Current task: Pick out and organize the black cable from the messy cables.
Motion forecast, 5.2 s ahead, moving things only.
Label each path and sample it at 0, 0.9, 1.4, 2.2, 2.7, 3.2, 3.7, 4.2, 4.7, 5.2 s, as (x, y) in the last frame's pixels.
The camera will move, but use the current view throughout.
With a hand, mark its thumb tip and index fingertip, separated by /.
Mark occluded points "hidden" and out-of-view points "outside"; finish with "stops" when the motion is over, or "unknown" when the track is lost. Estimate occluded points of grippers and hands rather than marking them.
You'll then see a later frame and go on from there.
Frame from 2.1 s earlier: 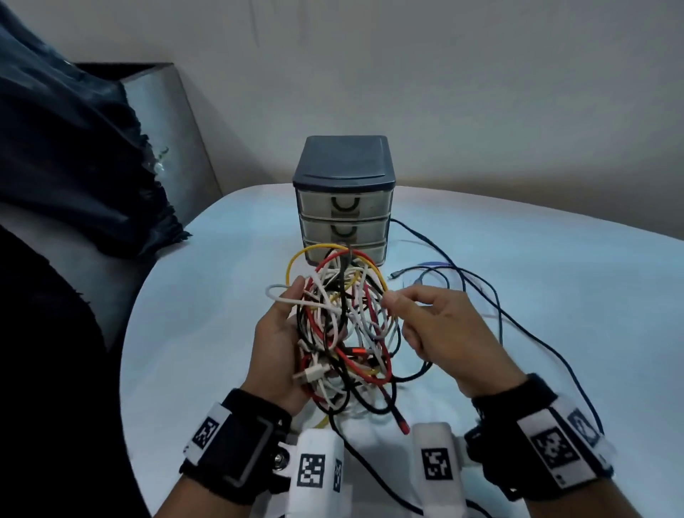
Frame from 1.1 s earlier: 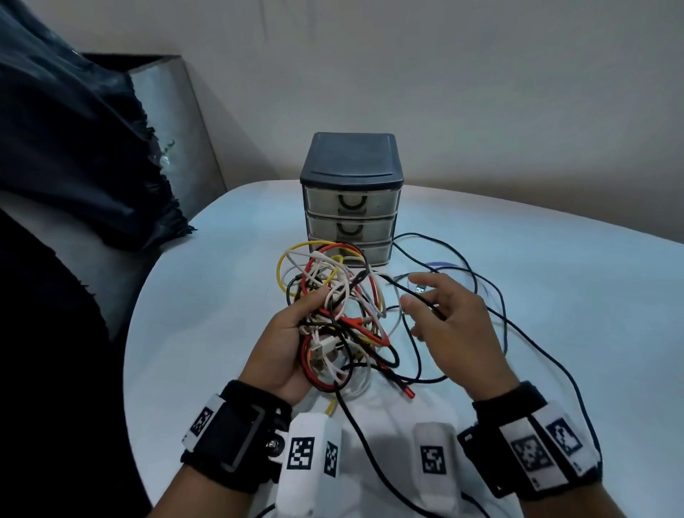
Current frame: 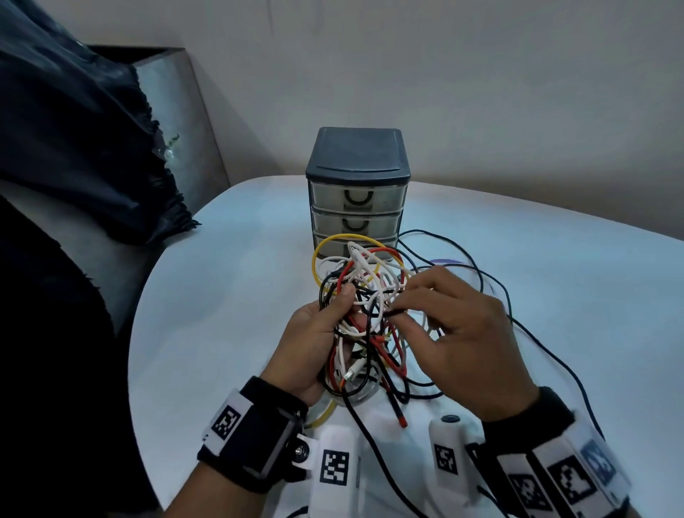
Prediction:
tangled bundle of cables: (361, 315) (358, 306) (344, 304) (358, 307) (340, 303) (349, 306) (359, 309) (362, 303) (350, 298) (354, 292)
long thick black cable: (369, 438) (372, 434) (400, 293) (418, 324) (421, 264) (416, 265) (414, 326) (437, 239) (440, 255) (433, 264)
yellow cable: (347, 237) (334, 230) (305, 235) (325, 231) (304, 235) (316, 233) (336, 230) (332, 225) (318, 220) (328, 215)
left hand: (351, 286)/(361, 319) (340, 274)/(344, 302) (309, 268)/(313, 291) (335, 273)/(334, 300) (313, 261)/(330, 279) (327, 270)/(349, 304) (336, 273)/(332, 298) (341, 267)/(344, 291) (326, 262)/(327, 292) (336, 268)/(336, 293)
right hand: (390, 313)/(390, 309) (383, 346)/(378, 343) (449, 308)/(442, 317) (420, 323)/(422, 332) (481, 260)/(477, 274) (443, 290)/(438, 237) (411, 306)/(402, 306) (444, 275)/(443, 259) (387, 319)/(387, 328) (412, 301)/(414, 311)

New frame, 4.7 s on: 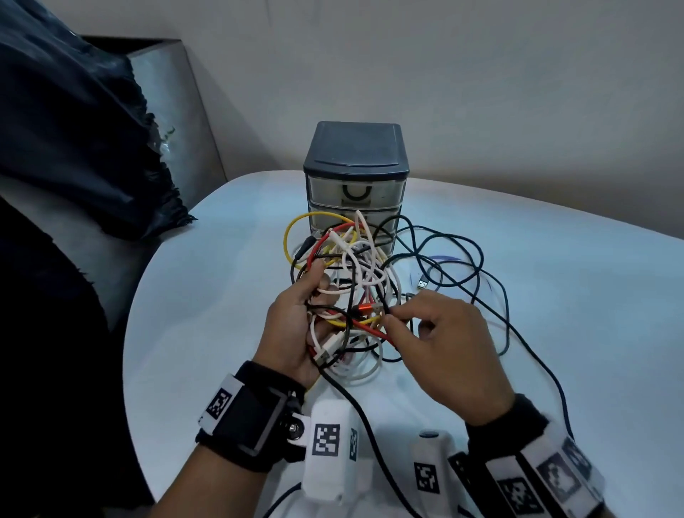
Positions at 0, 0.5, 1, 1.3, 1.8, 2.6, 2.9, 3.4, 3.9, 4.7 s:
tangled bundle of cables: (347, 294) (351, 288) (350, 297) (362, 305) (315, 284) (318, 282) (300, 283) (294, 283) (321, 289) (241, 270)
long thick black cable: (438, 251) (431, 260) (430, 251) (427, 266) (524, 335) (419, 304) (428, 347) (516, 319) (548, 341) (428, 328)
yellow cable: (315, 215) (325, 210) (326, 215) (347, 217) (277, 204) (269, 213) (254, 223) (245, 226) (269, 211) (175, 225)
left hand: (323, 258)/(324, 288) (334, 264)/(333, 289) (332, 270)/(318, 298) (339, 272)/(327, 302) (280, 251)/(277, 280) (277, 254)/(282, 281) (260, 259)/(264, 283) (270, 255)/(319, 258) (282, 253)/(287, 283) (197, 251)/(208, 270)
right hand: (384, 315)/(384, 324) (409, 297)/(412, 307) (450, 268)/(433, 272) (414, 300)/(402, 287) (586, 257)/(585, 260) (439, 270)/(428, 274) (462, 254)/(423, 279) (678, 269)/(676, 280) (398, 267)/(380, 266) (495, 266)/(483, 286)

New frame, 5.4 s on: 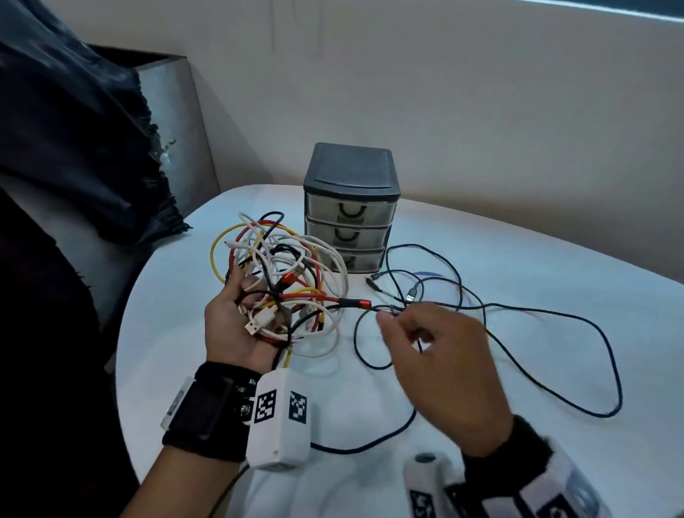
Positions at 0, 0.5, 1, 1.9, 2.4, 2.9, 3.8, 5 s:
tangled bundle of cables: (280, 283) (274, 270) (242, 279) (210, 275) (241, 274) (260, 275) (215, 279) (289, 290)
long thick black cable: (524, 311) (516, 310) (515, 313) (473, 226) (385, 383) (523, 423) (555, 179) (568, 332)
thin black cable: (427, 288) (427, 288) (427, 288) (427, 288) (427, 288) (427, 288) (427, 288) (505, 291)
yellow cable: (227, 233) (208, 232) (177, 244) (136, 253) (173, 248) (189, 245) (141, 255) (230, 242)
left hand: (240, 260)/(252, 285) (241, 257)/(269, 269) (209, 265)/(235, 275) (174, 264)/(196, 272) (209, 264)/(236, 273) (236, 261)/(273, 276) (182, 267)/(209, 274) (257, 268)/(278, 288)
right hand: (376, 315)/(390, 346) (318, 348)/(322, 377) (612, 317)/(622, 347) (591, 196)/(567, 235) (429, 262)/(434, 263) (280, 322)/(307, 365) (682, 97)/outside (445, 321)/(429, 314)

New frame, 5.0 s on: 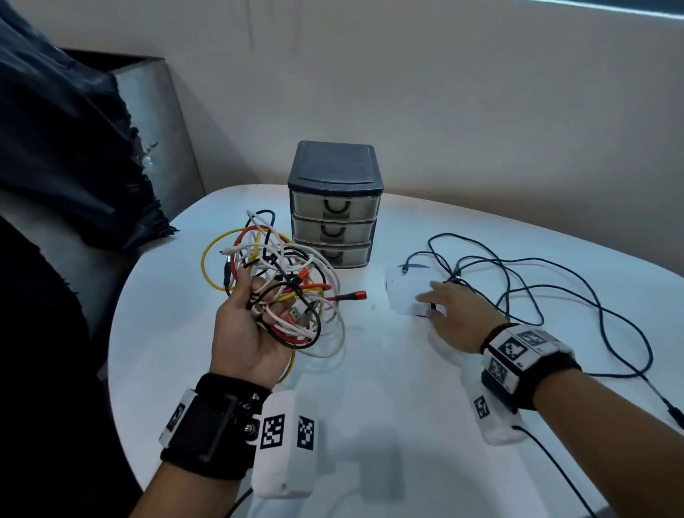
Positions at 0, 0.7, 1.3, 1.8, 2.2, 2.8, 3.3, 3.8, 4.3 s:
tangled bundle of cables: (278, 286) (346, 303) (323, 289) (306, 276) (311, 283) (314, 284) (319, 277) (340, 280) (344, 275)
yellow cable: (217, 241) (354, 233) (320, 230) (303, 218) (333, 302) (346, 339) (348, 305) (358, 303) (350, 315)
left hand: (245, 266)/(267, 285) (311, 270)/(349, 278) (330, 294)/(349, 295) (313, 272)/(333, 273) (329, 286)/(327, 278) (338, 285)/(308, 275) (324, 312)/(322, 285) (349, 301)/(335, 274) (336, 295)/(341, 281)
right hand: (432, 310)/(417, 304) (364, 315)/(369, 292) (388, 288)/(385, 263) (384, 301)/(385, 278) (378, 314)/(377, 302) (378, 310)/(358, 308) (367, 320)/(372, 284) (383, 315)/(383, 322) (359, 327)/(374, 346)

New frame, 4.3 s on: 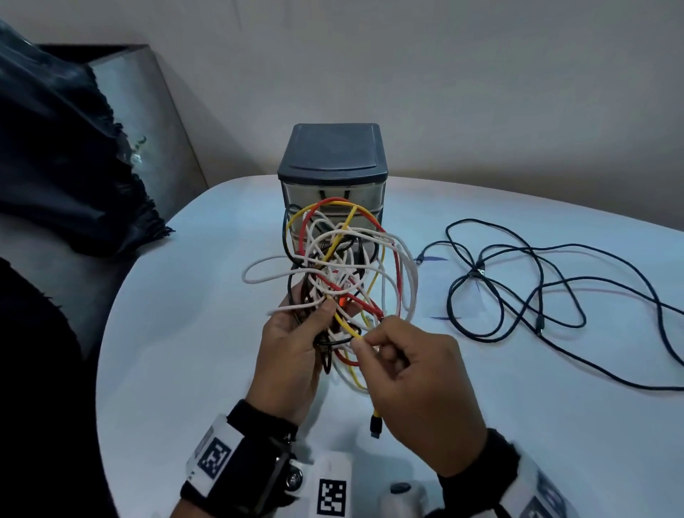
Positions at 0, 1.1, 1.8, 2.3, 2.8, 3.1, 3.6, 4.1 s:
tangled bundle of cables: (342, 278) (361, 344) (357, 345) (358, 360) (331, 327) (330, 326) (335, 329) (347, 336)
yellow cable: (347, 326) (401, 363) (412, 359) (430, 405) (422, 346) (372, 332) (371, 328) (401, 358)
left hand: (332, 302)/(338, 285) (337, 351)/(360, 316) (349, 342)/(353, 328) (351, 333)/(345, 336) (320, 303)/(319, 305) (314, 298)/(315, 312) (321, 305)/(326, 307) (352, 331)/(349, 329)
right hand: (356, 343)/(374, 365) (411, 333)/(407, 335) (434, 321)/(429, 313) (426, 337)/(434, 353) (477, 304)/(484, 270) (381, 354)/(385, 357) (383, 339)/(399, 375) (363, 333)/(369, 355)

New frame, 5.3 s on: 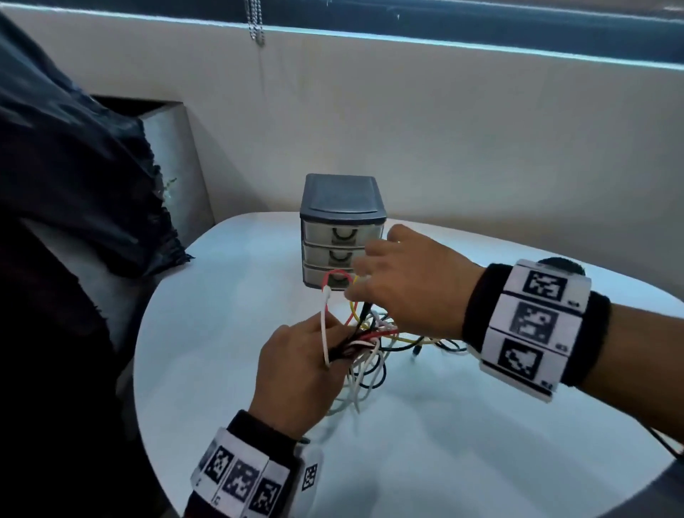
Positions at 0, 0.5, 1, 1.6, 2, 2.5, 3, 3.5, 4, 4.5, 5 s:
tangled bundle of cables: (361, 344) (373, 347) (331, 351) (327, 342) (334, 346) (294, 327) (311, 335) (343, 361) (303, 330) (317, 327) (347, 334)
yellow cable: (356, 304) (364, 262) (438, 214) (359, 260) (365, 276) (429, 289) (424, 239) (446, 281) (461, 309) (459, 300) (459, 300)
left hand: (357, 353)/(359, 342) (359, 359)/(370, 349) (316, 330)/(321, 331) (309, 320)/(324, 316) (318, 324)/(329, 325) (274, 304)/(274, 310) (286, 308)/(294, 315) (325, 328)/(333, 331) (280, 311)/(292, 312) (279, 328)/(330, 311) (295, 312)/(333, 309)
right hand: (374, 291)/(350, 298) (394, 205)/(378, 203) (504, 153)/(498, 163) (365, 307)/(363, 308) (385, 315)/(379, 315) (486, 276)/(483, 281) (452, 276)/(466, 248) (385, 329)/(387, 332) (507, 273)/(506, 280) (444, 298)/(464, 269) (393, 306)/(383, 293)

